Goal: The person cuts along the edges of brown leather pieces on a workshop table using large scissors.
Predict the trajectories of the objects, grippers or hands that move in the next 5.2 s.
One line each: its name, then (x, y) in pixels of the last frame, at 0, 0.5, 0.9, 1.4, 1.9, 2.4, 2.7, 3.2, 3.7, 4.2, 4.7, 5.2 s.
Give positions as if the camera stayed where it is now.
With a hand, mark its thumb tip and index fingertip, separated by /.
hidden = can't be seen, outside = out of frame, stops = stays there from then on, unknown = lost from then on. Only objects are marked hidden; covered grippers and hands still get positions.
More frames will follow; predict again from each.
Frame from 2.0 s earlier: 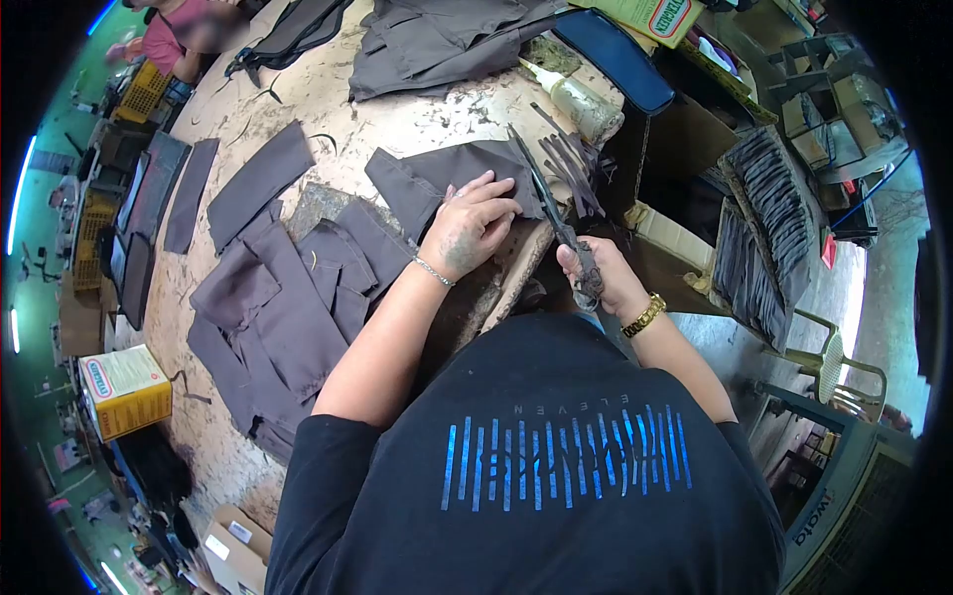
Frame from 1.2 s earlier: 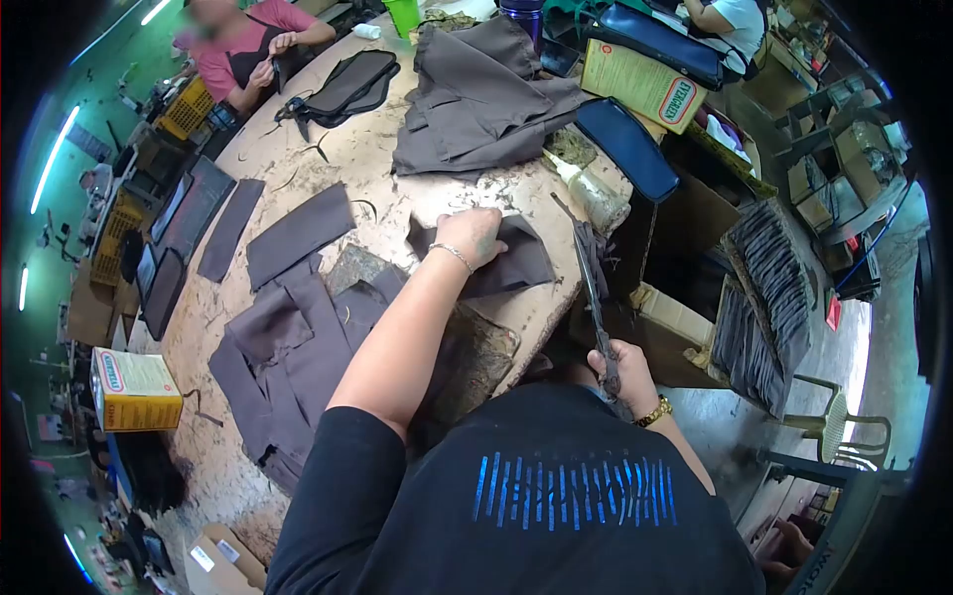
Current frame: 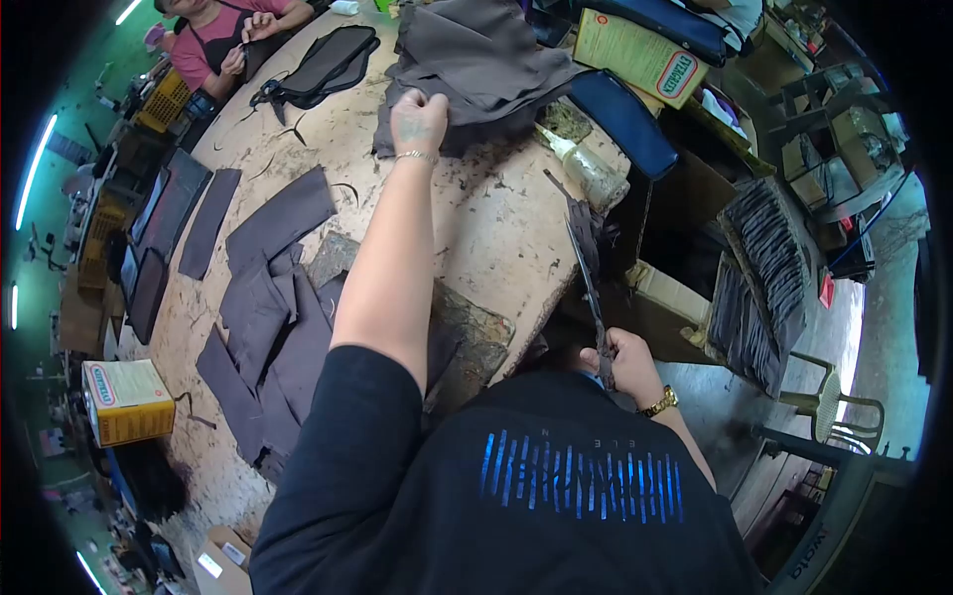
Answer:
large metal scissors: (597, 312) (599, 324) (587, 334) (581, 316) (575, 306) (570, 304) (567, 302) (565, 285) (564, 285) (564, 277) (565, 272) (572, 272)
brown leather piece: (476, 71) (429, 242) (427, 217) (456, 215) (457, 213) (460, 216) stops
left hand: (440, 101)/(435, 114) (365, 280)/(335, 264) (508, 233)/(503, 197) (509, 240)/(519, 227) (507, 248)/(524, 233) (512, 248)/(527, 235) (511, 248)/(527, 237) stops
right hand: (580, 355)/(608, 360) (588, 367)/(618, 364) (591, 371)/(599, 382) (582, 346)/(586, 361) (569, 327)/(580, 351) (561, 323)/(572, 346) (557, 315)/(567, 342) (555, 299)/(561, 325) (553, 299)/(561, 327) (552, 282)/(558, 309) (548, 288)/(554, 311) (564, 279)/(566, 306)

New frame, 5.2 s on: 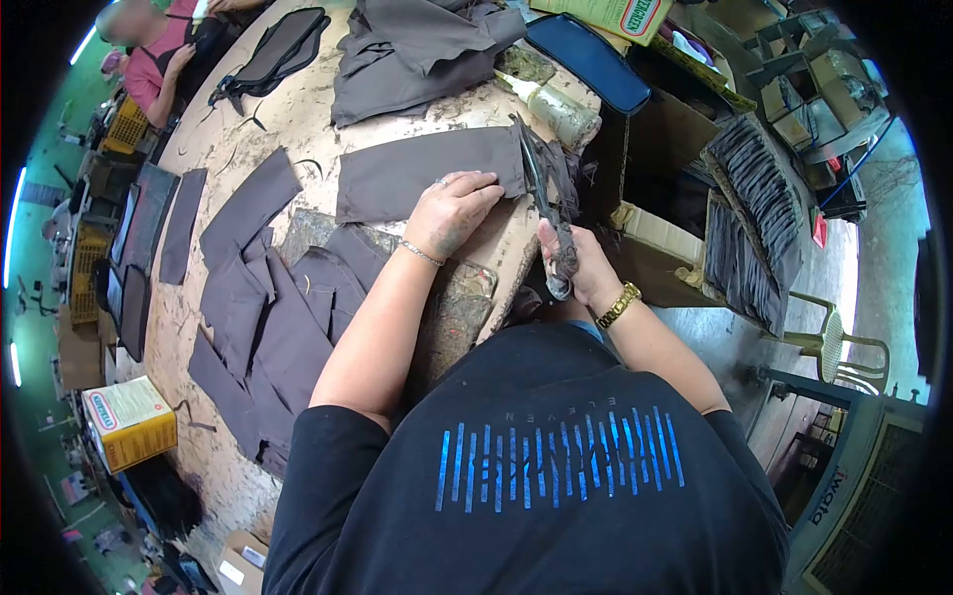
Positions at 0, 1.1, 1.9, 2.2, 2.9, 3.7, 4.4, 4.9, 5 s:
large metal scissors: (549, 213) (561, 241) (585, 281) (584, 282) (571, 261) (569, 261) (568, 259) (562, 243) (563, 245)
brown leather piece: (432, 170) (414, 150) (424, 179) (430, 186) stops
left hand: (487, 198)/(498, 190) (324, 187)/(315, 174) (484, 211)/(479, 190) (496, 191)/(490, 184) (499, 198)/(497, 189) stops
right hand: (541, 220)/(548, 250) (542, 264)/(572, 279) (598, 324)/(608, 336) (593, 317)/(600, 334) (567, 289)/(581, 305) (569, 285)/(575, 308) (564, 278)/(574, 302) (560, 257)/(572, 285) (558, 262)/(574, 288)

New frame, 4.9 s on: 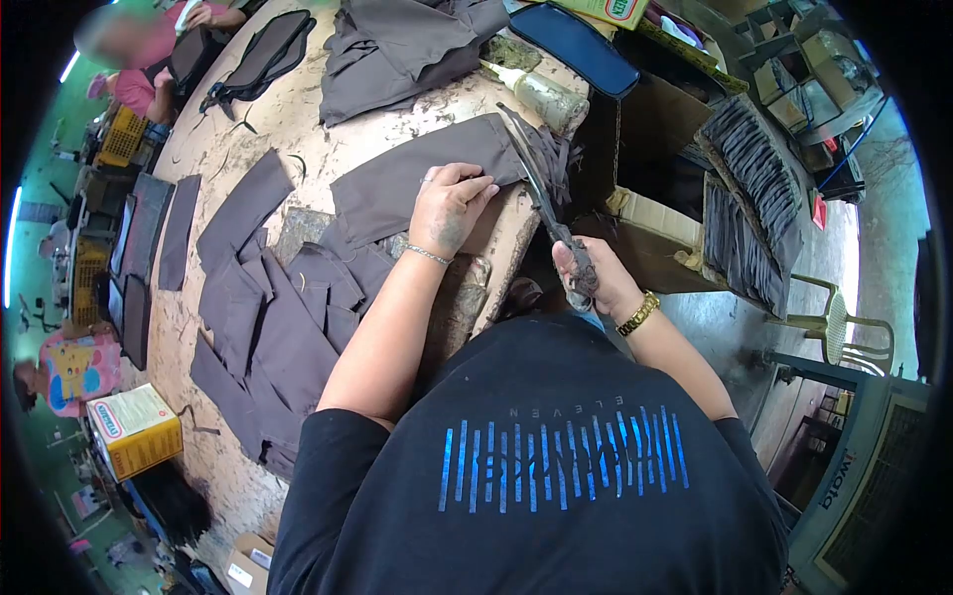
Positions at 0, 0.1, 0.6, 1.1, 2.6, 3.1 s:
large metal scissors: (554, 228) (556, 230) (551, 215) (550, 203) (571, 250) (568, 244)
brown leather piece: (424, 176) (424, 175) (425, 174) (426, 174) (237, 249) (221, 311)
left hand: (491, 191)/(490, 179) (491, 191)/(490, 179) (491, 190)/(489, 181) (492, 192)/(491, 183) (225, 242)/(214, 241) (396, 66)/(365, 31)
right hand: (552, 242)/(567, 270) (551, 247)/(569, 273) (547, 226)/(559, 254) (541, 210)/(554, 238) (568, 285)/(586, 292) (567, 299)/(600, 292)

